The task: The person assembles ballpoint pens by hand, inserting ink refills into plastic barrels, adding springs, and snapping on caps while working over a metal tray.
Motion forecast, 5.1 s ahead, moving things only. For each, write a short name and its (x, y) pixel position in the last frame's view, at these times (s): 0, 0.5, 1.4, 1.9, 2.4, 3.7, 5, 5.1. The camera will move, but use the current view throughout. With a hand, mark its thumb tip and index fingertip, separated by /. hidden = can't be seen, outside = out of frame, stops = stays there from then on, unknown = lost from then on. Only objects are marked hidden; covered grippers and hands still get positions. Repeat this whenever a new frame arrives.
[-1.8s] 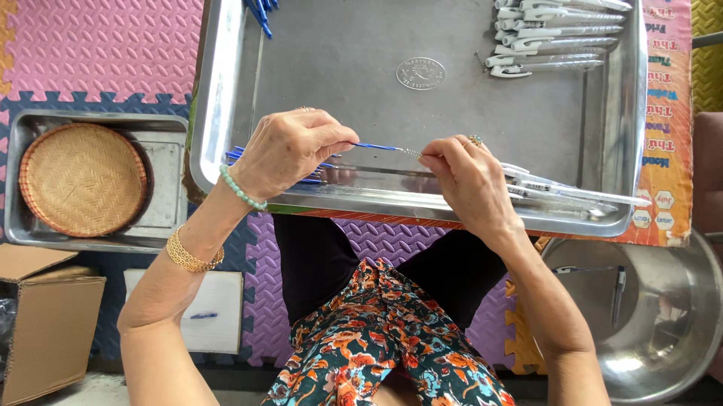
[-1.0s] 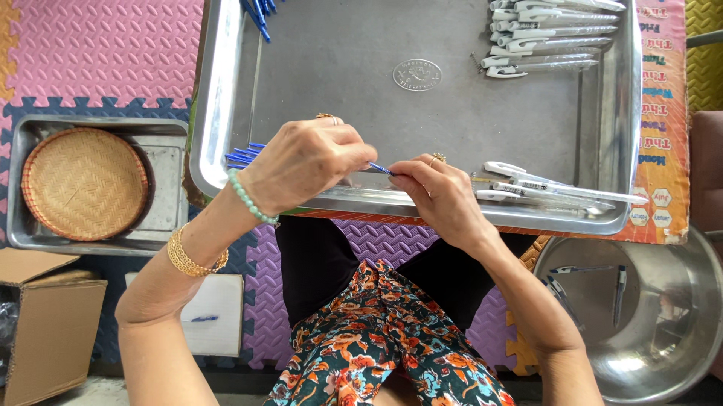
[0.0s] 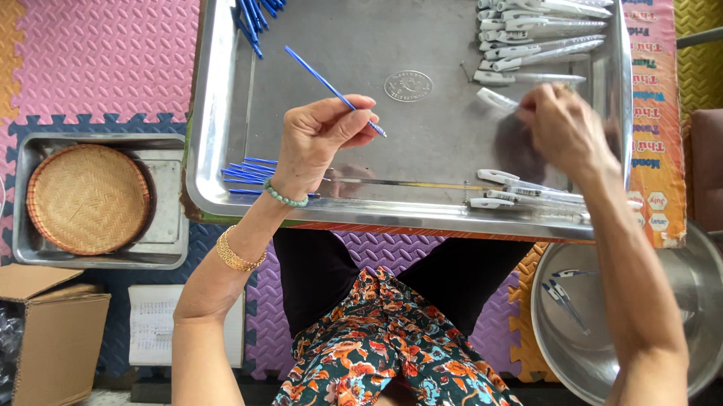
blue ink refill: (336, 92) (319, 91) (233, 64) hidden hidden hidden hidden hidden
white and clear pen barrel: (520, 109) (407, 151) (239, 129) (279, 147) (335, 149) (342, 145) hidden hidden
blue pen plunger: hidden hidden hidden (377, 53) (400, 96) (398, 111) hidden hidden
left hand: (365, 117)/(371, 105) (359, 118)/(362, 101) (280, 140)/(259, 97) (311, 139)/(314, 105) (363, 155)/(368, 124) (370, 155)/(375, 130) (338, 100)/(338, 73) (292, 105)/(292, 87)
right hand: (521, 113)/(528, 109) (410, 154)/(414, 143) (256, 41)/(258, 38) (366, 78)/(369, 42) (396, 98)/(401, 90) (394, 117)/(405, 85) unknown

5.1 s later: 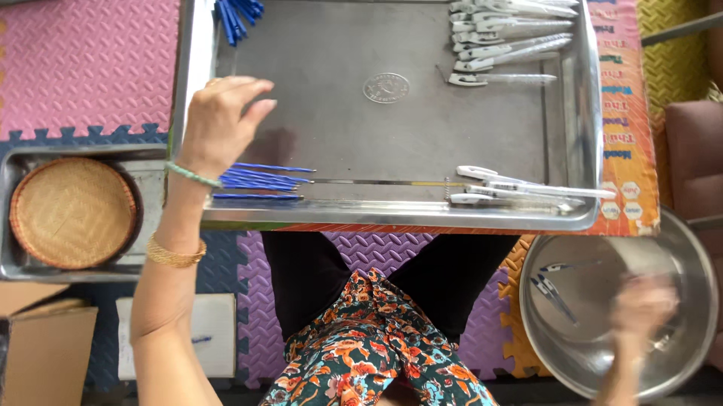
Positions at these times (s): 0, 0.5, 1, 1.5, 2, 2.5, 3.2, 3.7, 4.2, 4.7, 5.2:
blue ink refill: hidden (284, 166) (285, 141) (327, 135) (335, 145) (334, 115) (304, 76) (282, 79) (268, 123) hidden hidden
small metal spring: (441, 74) (441, 74) (411, 100) (376, 131) (371, 145) (364, 129) (353, 105) (325, 109) hidden hidden hidden
white and clear pen barrel: (503, 79) (503, 79) (503, 79) (503, 79) (503, 79) (503, 79) (422, 130) (382, 136) (250, 116) (214, 117) (238, 120)
left hand: (277, 108)/(277, 90) (278, 165)/(275, 166) (281, 142)/(277, 144) (313, 133)/(324, 134) (327, 143)/(337, 141) (362, 129)/(373, 109) (331, 86)/(338, 71) (315, 92)/(323, 76) (251, 99)/(225, 52) (212, 99)/(208, 58) (235, 97)/(237, 61)
right hand: (649, 276)/(644, 274) (715, 220)/(692, 240) (438, 74)/(454, 70) (387, 132)/(387, 127) (381, 147)/(380, 141) (375, 147)/(380, 135) (442, 138)/(440, 128) (399, 144)/(396, 136) (295, 89)/(292, 86) (254, 31)/(238, 22) (290, 54)/(281, 47)

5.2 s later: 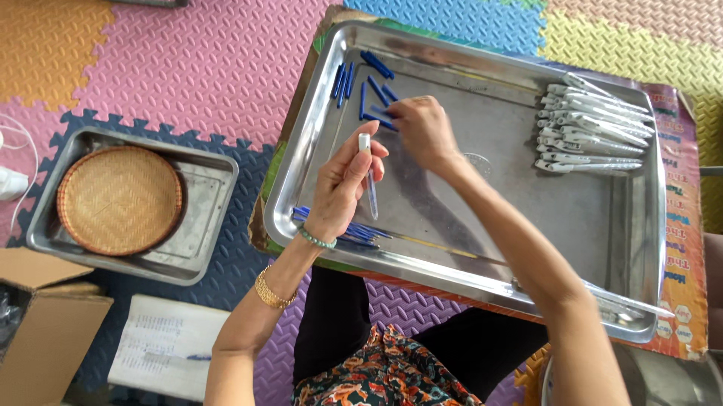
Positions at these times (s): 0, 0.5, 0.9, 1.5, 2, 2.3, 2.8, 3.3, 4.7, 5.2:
white and clear pen barrel: (369, 177) (417, 194) (455, 199) (469, 227) (474, 234) (472, 236) (472, 234) (466, 229) (468, 231) (484, 228)
blue pen plunger: hidden (477, 160) (498, 178) (528, 192) (523, 196) (519, 199) (523, 193) (524, 190) (508, 196) (510, 199)
left hand: (364, 155)/(371, 125) (425, 174)/(432, 143) (461, 193)/(470, 162) (474, 215)/(499, 195) (479, 214)/(502, 209) (475, 215)/(498, 211) (473, 214)/(496, 208) (467, 211)/(492, 198) (468, 211)/(491, 200) (485, 205)/(506, 199)
right hand: (393, 121)/(389, 114) (477, 172)/(475, 157) (503, 183)/(501, 170) (520, 196)/(529, 182) (519, 191)/(519, 188) (516, 193)/(514, 189) (526, 182)/(531, 177) (528, 180)/(534, 173) (502, 197)/(513, 183) (519, 199)/(509, 189)

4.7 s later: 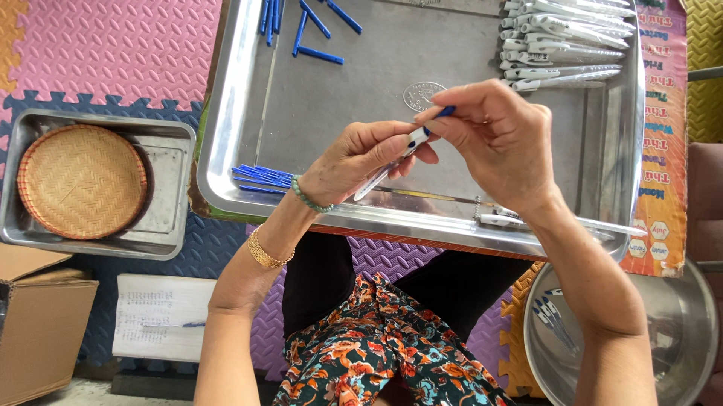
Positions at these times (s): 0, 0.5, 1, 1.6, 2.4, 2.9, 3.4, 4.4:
white and clear pen barrel: (391, 165) (404, 159) (413, 158) (407, 158) hidden hidden hidden hidden
blue pen plunger: (438, 118) (445, 123) (451, 127) (458, 117) hidden hidden hidden hidden
small metal spring: (477, 209) (477, 209) (477, 209) (477, 209) (477, 209) (477, 209) (465, 196) (439, 169)
left hand: (403, 143)/(432, 127) (419, 134)/(446, 124) (432, 165)/(452, 131) (425, 143)/(443, 120) (328, 76)/(331, 45) (319, 55)/(317, 36) (313, 175)/(311, 154) (383, 160)/(389, 159)
right hand: (432, 120)/(442, 102) (453, 120)/(441, 111) (456, 116)/(459, 120) (478, 120)/(467, 100) (689, 333)/(700, 343) (670, 287)/(688, 287) (487, 213)/(476, 207) (447, 174)/(448, 171)

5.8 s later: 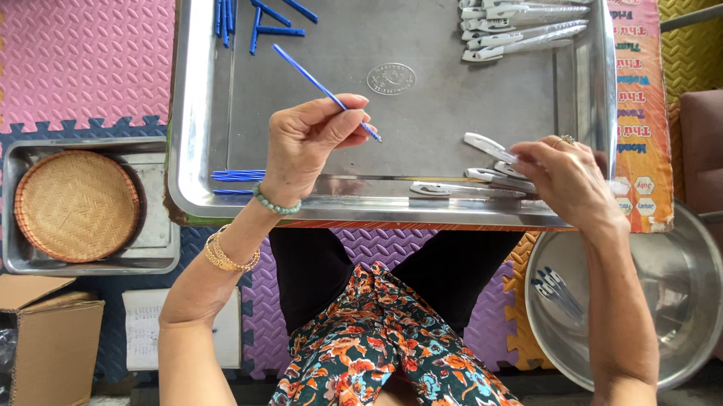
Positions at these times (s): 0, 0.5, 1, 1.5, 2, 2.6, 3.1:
blue ink refill: (327, 92) (318, 84) (314, 77) (342, 66) (235, 110) hidden hidden
small metal spring: (375, 136) (373, 120) (372, 116) hidden hidden hidden hidden
white and clear pen barrel: (515, 159) (446, 142) (422, 145) (366, 110) (208, 97) (259, 123) (314, 146)
blue pen plunger: (280, 30) (280, 30) (280, 30) (280, 30) (275, 30) (325, 17) (366, 67)
left hand: (357, 117)/(363, 104) (353, 104)/(354, 88) (350, 97)/(350, 83) (369, 111)/(363, 77) (216, 78)/(205, 44) (286, 120)/(295, 76) (337, 139)/(353, 94)
right hand: (518, 165)/(512, 150) (444, 150)/(444, 134) (418, 150)/(419, 136) (374, 133)/(380, 121) (303, 41)/(300, 30) (344, 54)/(331, 15) (350, 95)/(360, 80)

